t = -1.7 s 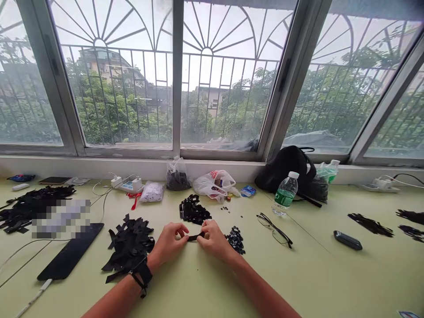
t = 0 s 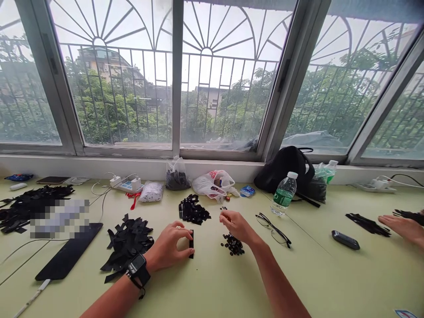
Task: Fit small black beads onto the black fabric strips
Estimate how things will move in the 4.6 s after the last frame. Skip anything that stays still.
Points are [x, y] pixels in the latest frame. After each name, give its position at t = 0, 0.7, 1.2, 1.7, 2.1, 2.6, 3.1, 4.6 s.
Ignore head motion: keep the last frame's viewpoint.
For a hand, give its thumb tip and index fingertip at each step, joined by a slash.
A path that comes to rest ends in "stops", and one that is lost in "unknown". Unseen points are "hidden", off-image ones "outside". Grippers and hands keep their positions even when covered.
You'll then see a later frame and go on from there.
left hand: [193, 253]/[196, 244] [193, 239]/[195, 238] [195, 250]/[195, 239] [197, 255]/[196, 237] [197, 254]/[195, 237] [194, 248]/[195, 237] [194, 249]/[195, 238] [193, 248]/[195, 223]
right hand: [222, 220]/[224, 228] [234, 231]/[232, 232] [230, 213]/[230, 216] [209, 221]/[205, 223] [199, 227]/[199, 233] [202, 232]/[196, 233] [198, 240]/[192, 239] [196, 243]/[191, 240]

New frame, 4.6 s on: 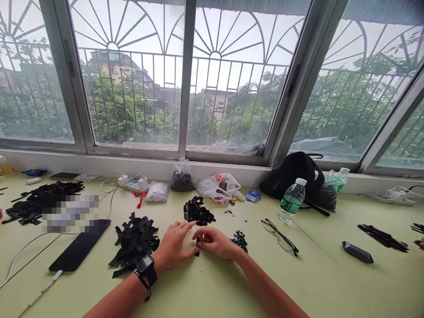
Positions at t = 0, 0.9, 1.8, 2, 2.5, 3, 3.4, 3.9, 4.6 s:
black fabric strip: [198, 246] [196, 246] [193, 240] [195, 242] [201, 235] [201, 243] [197, 235] [200, 239] hidden
left hand: [196, 250]/[200, 225] [196, 243]/[197, 244] [198, 237]/[197, 240] [198, 236]/[197, 238] [198, 236]/[198, 235] [200, 238]/[200, 237] [197, 235]/[199, 231] [193, 226]/[192, 229] [185, 225]/[186, 230]
right hand: [199, 245]/[195, 242] [199, 244]/[199, 244] [199, 237]/[198, 237] [199, 235]/[199, 236] [200, 237]/[199, 236] [198, 238]/[199, 238] [198, 235]/[199, 234] [208, 238]/[204, 243] [201, 229]/[201, 241]

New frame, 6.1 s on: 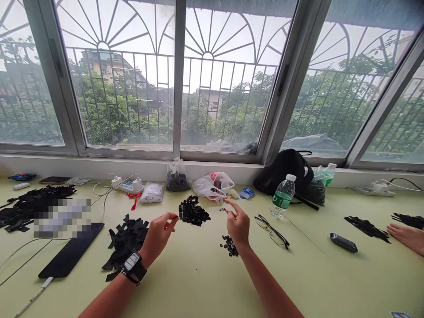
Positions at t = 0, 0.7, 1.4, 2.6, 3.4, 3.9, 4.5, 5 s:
black fabric strip: [170, 221] [179, 230] [181, 232] [186, 234] [182, 235] [186, 231] [193, 234] [193, 240]
left hand: [178, 220]/[179, 222] [181, 222]/[183, 221] [183, 229]/[180, 219] [186, 231]/[184, 223] [186, 230]/[185, 224] [187, 228]/[186, 223] [191, 232]/[191, 227] [193, 239]/[190, 233]

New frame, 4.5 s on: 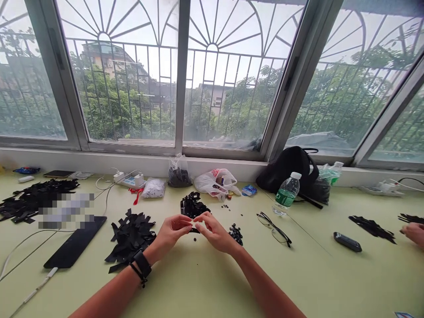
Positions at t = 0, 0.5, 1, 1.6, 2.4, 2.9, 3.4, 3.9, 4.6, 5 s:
black fabric strip: [194, 230] [194, 235] [194, 239] [195, 236] [192, 242] [191, 237] [191, 235] [189, 239] stops
left hand: [193, 228]/[193, 223] [194, 234]/[191, 229] [194, 237]/[193, 234] [195, 235]/[193, 233] [199, 239]/[200, 230] [198, 236]/[199, 229] stops
right hand: [197, 227]/[195, 227] [197, 234]/[202, 238] [200, 239]/[204, 243] [198, 235]/[205, 239] [198, 228]/[201, 233] [224, 237]/[224, 237] [220, 235]/[218, 235] [212, 227]/[212, 228] [193, 232]/[195, 233] [193, 232]/[195, 233]

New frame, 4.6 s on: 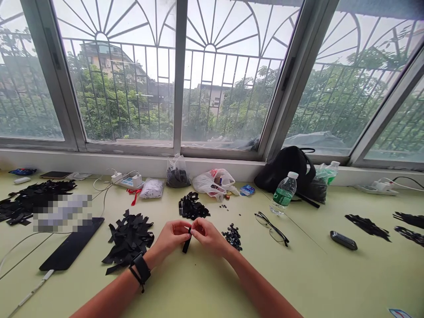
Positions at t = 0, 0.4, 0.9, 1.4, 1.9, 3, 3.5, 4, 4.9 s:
black fabric strip: [187, 242] [187, 242] [186, 242] [187, 247] [192, 242] [188, 236] [190, 228] [191, 225] hidden
left hand: [194, 237]/[195, 229] [194, 234]/[195, 227] [194, 234]/[194, 227] [196, 238]/[195, 235] [195, 238]/[191, 233] [190, 227]/[193, 227] [189, 228]/[190, 221] [189, 225]/[188, 223] [182, 221]/[182, 217]
right hand: [192, 232]/[193, 233] [191, 232]/[193, 233] [192, 233]/[193, 233] [193, 237]/[193, 235] [194, 234]/[194, 226] [191, 239]/[189, 236] [190, 233]/[191, 226] [197, 227]/[196, 226] [197, 222]/[197, 211]

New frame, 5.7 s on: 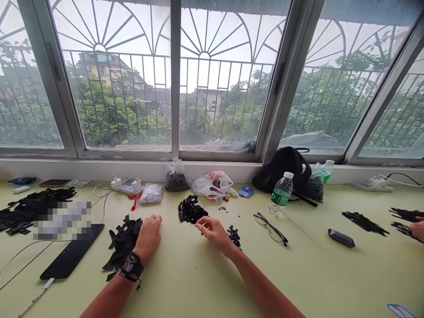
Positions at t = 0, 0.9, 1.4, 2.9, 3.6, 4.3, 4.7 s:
black fabric strip: hidden [163, 223] [186, 236] [189, 234] [190, 236] [191, 233] [190, 226]
left hand: [152, 230]/[162, 225] [172, 216]/[173, 217] [189, 230]/[189, 227] [195, 235]/[197, 232] [193, 235]/[192, 226] [193, 234]/[195, 236] [187, 224]/[188, 234]
right hand: [197, 225]/[196, 229] [196, 228]/[195, 232] [190, 239]/[188, 232] [195, 233]/[195, 231] [195, 232]/[196, 230] [191, 235]/[194, 239] [195, 226]/[198, 232]

